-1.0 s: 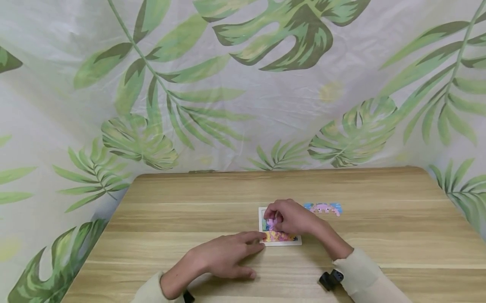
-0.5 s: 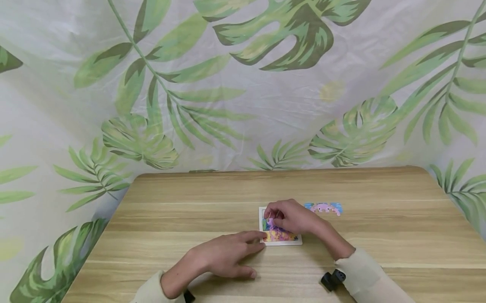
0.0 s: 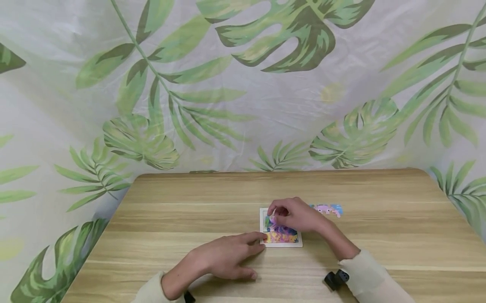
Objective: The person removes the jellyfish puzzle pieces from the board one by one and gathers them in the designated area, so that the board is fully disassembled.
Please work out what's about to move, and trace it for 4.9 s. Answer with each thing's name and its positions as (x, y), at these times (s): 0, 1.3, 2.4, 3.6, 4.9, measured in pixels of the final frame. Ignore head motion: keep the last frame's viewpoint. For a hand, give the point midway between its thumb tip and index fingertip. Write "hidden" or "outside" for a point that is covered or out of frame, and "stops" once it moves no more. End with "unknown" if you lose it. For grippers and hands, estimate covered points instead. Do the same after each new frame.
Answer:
green and purple puzzle piece: (270, 222) (313, 222) (313, 223) (312, 222) hidden
right hand: (263, 218) (303, 217) (304, 220) (301, 218) (270, 222)

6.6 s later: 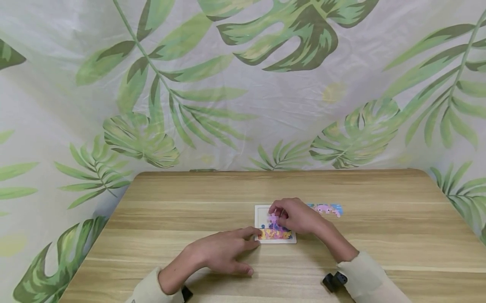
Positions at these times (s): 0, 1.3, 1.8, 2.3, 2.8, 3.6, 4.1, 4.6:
pink and purple puzzle piece: (275, 222) (292, 223) (313, 225) (326, 224) (330, 222) (327, 223) stops
right hand: (265, 216) (285, 217) (302, 217) (315, 218) stops

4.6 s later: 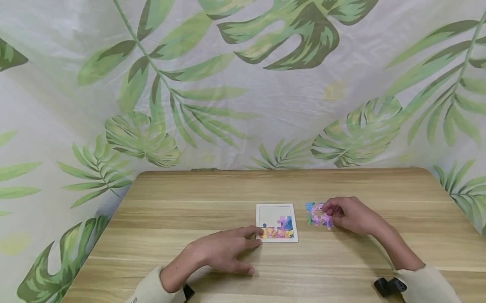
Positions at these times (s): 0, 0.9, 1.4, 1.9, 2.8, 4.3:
pink and blue puzzle piece: (286, 222) (286, 222) (286, 222) (286, 222) (287, 222) (306, 220)
left hand: (249, 254) (250, 254) (250, 253) (259, 254) (268, 255) (269, 255)
right hand: (316, 215) (293, 216) (283, 218) (277, 220) (277, 220) (294, 212)

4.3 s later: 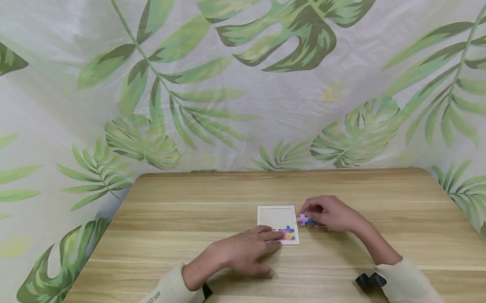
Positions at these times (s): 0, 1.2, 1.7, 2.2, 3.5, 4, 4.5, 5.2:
pink and blue puzzle piece: (306, 221) (344, 224) (343, 223) (341, 222) hidden hidden hidden (342, 222)
right hand: (294, 213) (331, 219) (331, 218) (329, 218) (321, 218) (303, 221) (283, 224) (260, 230)

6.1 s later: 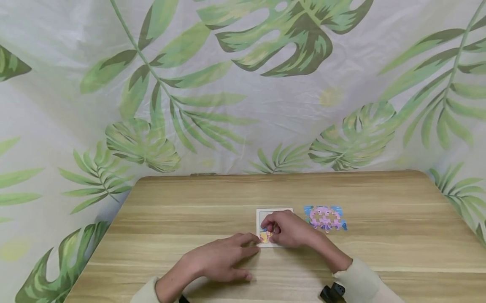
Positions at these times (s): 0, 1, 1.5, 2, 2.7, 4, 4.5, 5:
yellow corner puzzle piece: (265, 237) (269, 236) (285, 237) (302, 238) (316, 239) (314, 238) (312, 238) hidden
right hand: (259, 232) (261, 229) (276, 229) (292, 230) (304, 232) (306, 233) (297, 231) (285, 233)

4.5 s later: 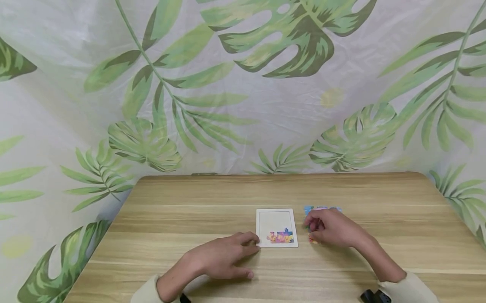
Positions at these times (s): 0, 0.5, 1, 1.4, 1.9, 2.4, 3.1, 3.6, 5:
orange and pink puzzle piece: (276, 237) (276, 237) (276, 237) (276, 237) (277, 237) (277, 237) (277, 237) (280, 240) (330, 242)
left hand: (249, 260) (251, 257) (255, 252) (255, 255) stops
right hand: (297, 231) (285, 233) (273, 233) (270, 234) (271, 234) (270, 234) (269, 231) (274, 234) (319, 235)

